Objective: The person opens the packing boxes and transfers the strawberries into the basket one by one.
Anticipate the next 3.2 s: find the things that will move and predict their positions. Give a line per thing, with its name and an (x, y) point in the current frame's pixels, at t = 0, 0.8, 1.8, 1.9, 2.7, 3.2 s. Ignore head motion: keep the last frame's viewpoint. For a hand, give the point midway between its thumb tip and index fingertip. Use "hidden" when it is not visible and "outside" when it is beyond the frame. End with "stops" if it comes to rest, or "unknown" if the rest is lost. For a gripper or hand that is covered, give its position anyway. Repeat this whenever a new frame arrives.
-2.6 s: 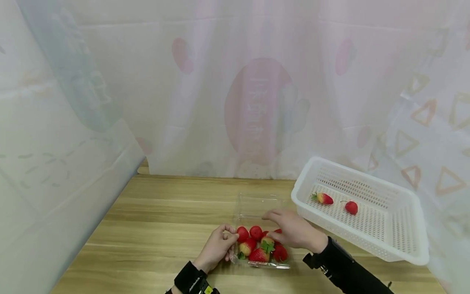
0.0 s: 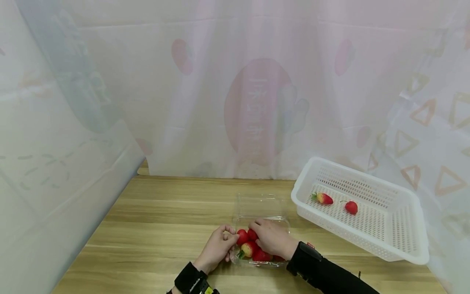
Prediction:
small red strawberry: (252, 234) (252, 234) (254, 233) (254, 233) (266, 227) (280, 219)
right hand: (246, 235) (246, 234) (247, 233) (247, 233) (259, 228) (273, 221)

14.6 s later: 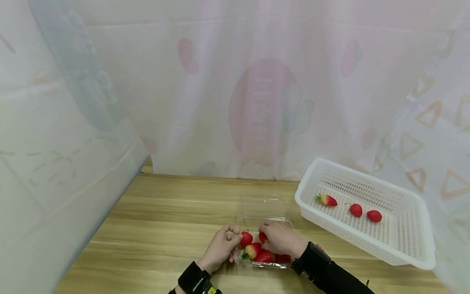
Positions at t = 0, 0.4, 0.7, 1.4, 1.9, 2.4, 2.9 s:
large strawberry with green leaves: (263, 238) (263, 237) (263, 237) (263, 237) (265, 237) (272, 232) (285, 223)
right hand: (255, 240) (255, 240) (255, 240) (255, 239) (256, 238) (262, 233) (274, 224)

